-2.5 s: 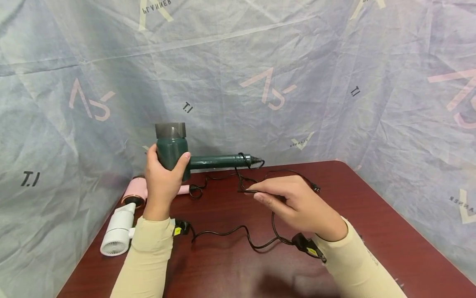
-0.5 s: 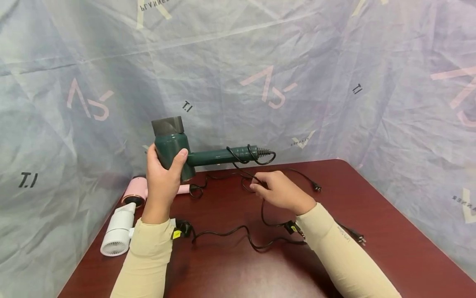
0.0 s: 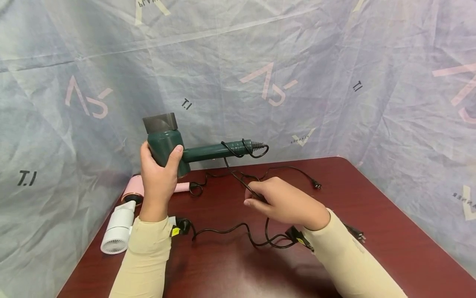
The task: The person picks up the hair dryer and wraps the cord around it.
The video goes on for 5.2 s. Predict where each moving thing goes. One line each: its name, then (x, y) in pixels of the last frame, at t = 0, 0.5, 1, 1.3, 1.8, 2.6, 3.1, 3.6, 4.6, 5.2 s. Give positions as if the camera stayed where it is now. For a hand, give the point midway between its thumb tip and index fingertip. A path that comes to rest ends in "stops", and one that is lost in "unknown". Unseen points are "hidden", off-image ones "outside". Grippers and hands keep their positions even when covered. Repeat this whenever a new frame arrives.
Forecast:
dark green hair dryer: (173, 150) (176, 151) (179, 152) (183, 153) (190, 157) (193, 159) (191, 159) (184, 154) (166, 150) (176, 154)
left hand: (168, 142) (172, 142) (176, 143) (180, 145) (188, 148) (191, 150) (189, 150) (180, 145) (163, 141) (174, 144)
right hand: (248, 205) (254, 204) (253, 193) (256, 181) (261, 169) (265, 159) (257, 166) (252, 184) (248, 211) (254, 183)

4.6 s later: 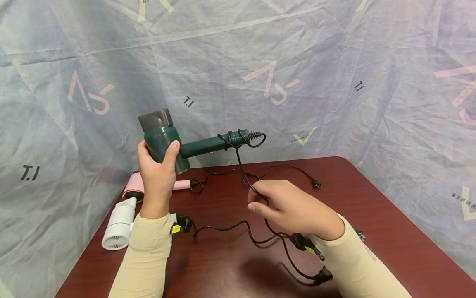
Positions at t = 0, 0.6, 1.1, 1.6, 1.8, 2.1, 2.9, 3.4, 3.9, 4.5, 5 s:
dark green hair dryer: (170, 147) (179, 151) (197, 155) (195, 150) (197, 152) (192, 151) (176, 143) (174, 141) (188, 144) (200, 155) (202, 155)
left hand: (166, 138) (177, 141) (192, 149) (187, 145) (194, 149) (193, 149) (175, 140) (171, 138) (185, 140) (201, 160) (204, 164)
right hand: (251, 208) (258, 181) (264, 164) (268, 163) (271, 162) (270, 161) (250, 201) (255, 189) (261, 174) (268, 173) (276, 166)

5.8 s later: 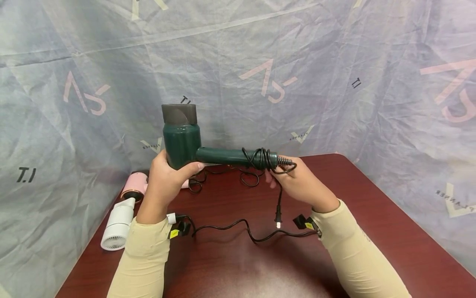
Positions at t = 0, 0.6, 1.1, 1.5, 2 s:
dark green hair dryer: hidden (173, 140) (184, 149) (192, 154) (190, 154)

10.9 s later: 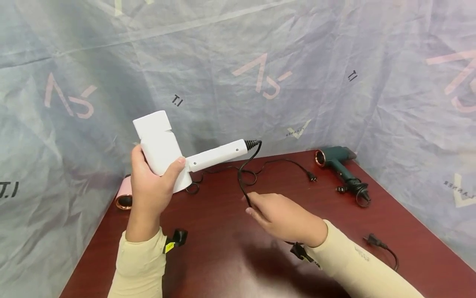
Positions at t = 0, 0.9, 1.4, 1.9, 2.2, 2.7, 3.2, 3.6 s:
white hair dryer: (167, 156) (188, 169) (192, 171) (183, 164) (170, 159) (163, 157) (163, 155) (171, 159)
left hand: (169, 150) (191, 160) (196, 166) (189, 157) (177, 151) (168, 148) (168, 147) (176, 148)
right hand: (248, 209) (268, 184) (269, 174) (262, 184) (252, 193) (253, 203) (255, 205) (261, 187)

